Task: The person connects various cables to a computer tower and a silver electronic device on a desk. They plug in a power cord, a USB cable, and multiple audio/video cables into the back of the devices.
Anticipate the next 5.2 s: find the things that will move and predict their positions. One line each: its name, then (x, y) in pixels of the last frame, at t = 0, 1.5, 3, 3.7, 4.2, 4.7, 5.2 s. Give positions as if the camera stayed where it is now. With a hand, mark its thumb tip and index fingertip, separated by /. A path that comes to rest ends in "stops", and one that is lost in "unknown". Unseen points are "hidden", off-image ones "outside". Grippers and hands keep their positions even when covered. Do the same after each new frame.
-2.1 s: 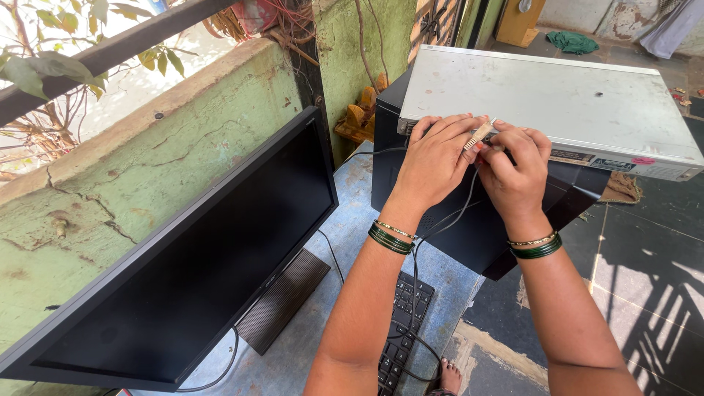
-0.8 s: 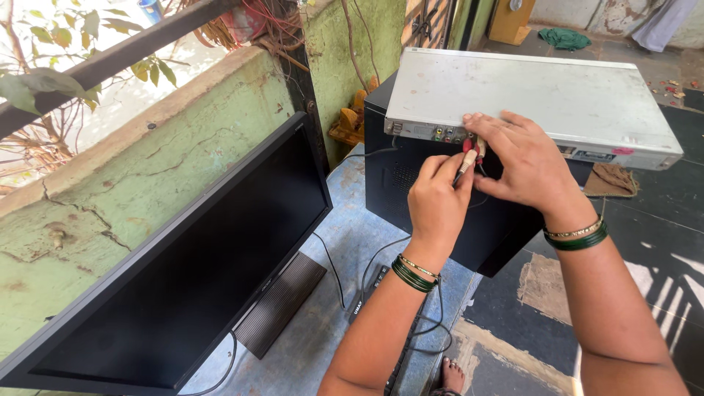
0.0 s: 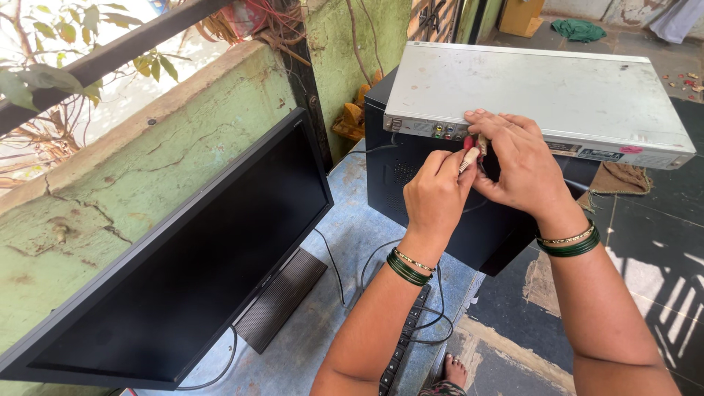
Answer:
black audio/video cable with cream and red plugs: (471, 157) (463, 131) (471, 143) (471, 146) (478, 145) (478, 157) (480, 157)
left hand: (473, 160)/(466, 154) (470, 132)/(471, 116) (468, 143)/(468, 116) (461, 150)/(467, 123) (467, 154)/(465, 118) (454, 167)/(456, 149) (467, 171)/(463, 155)
right hand: (470, 164)/(472, 126) (470, 144)/(474, 147) (495, 150)/(483, 130) (501, 150)/(489, 130) (486, 155)/(490, 124) (486, 157)/(485, 142) (486, 157)/(496, 127)

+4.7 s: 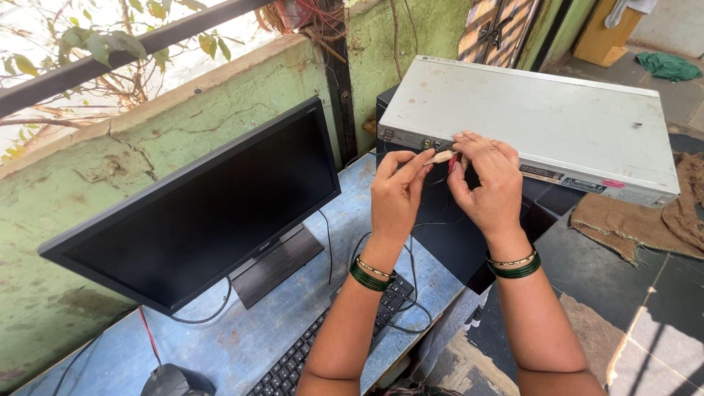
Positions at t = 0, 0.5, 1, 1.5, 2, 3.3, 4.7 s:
left hand: (427, 166)/(430, 148) (437, 171)/(436, 155) (447, 168)/(444, 155) (452, 165)/(449, 159) (453, 164)/(451, 155) (457, 141)/(464, 123) (446, 134)/(460, 125)
right hand: (458, 162)/(457, 147) (458, 162)/(467, 134) (456, 167)/(463, 129) (474, 168)/(465, 129) (468, 165)/(460, 131) (443, 174)/(461, 159) (450, 155)/(458, 152)

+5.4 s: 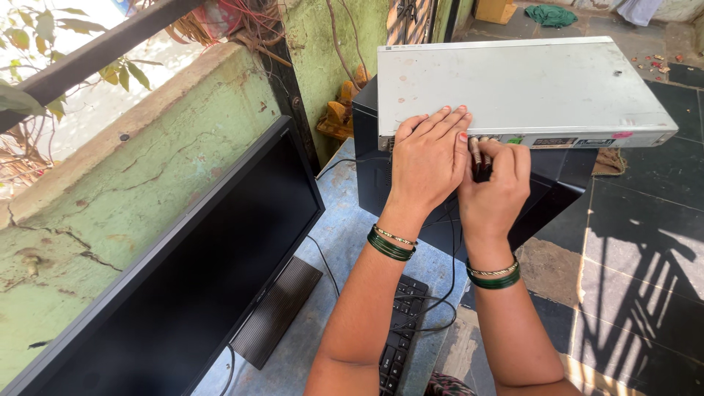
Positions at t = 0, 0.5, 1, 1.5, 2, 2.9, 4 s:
black audio/video cable with cream and red plugs: (479, 156) (477, 156) (478, 158) (479, 155) (475, 157) (470, 160) (454, 159)
silver DVD player: (517, 92) (515, 93) (517, 96) (519, 93) (522, 98) (538, 107) (544, 111)
left hand: (462, 132)/(468, 118) (463, 131)/(467, 116) (461, 135)/(467, 116) (462, 132)/(468, 117) (463, 134)/(469, 119) (450, 129)/(464, 123) (447, 193)/(425, 174)
right hand: (466, 147)/(480, 147) (470, 148)/(480, 146) (466, 148)/(479, 148) (470, 150)/(479, 145) (466, 147)/(475, 145) (486, 149)/(484, 128) (487, 160)/(487, 150)

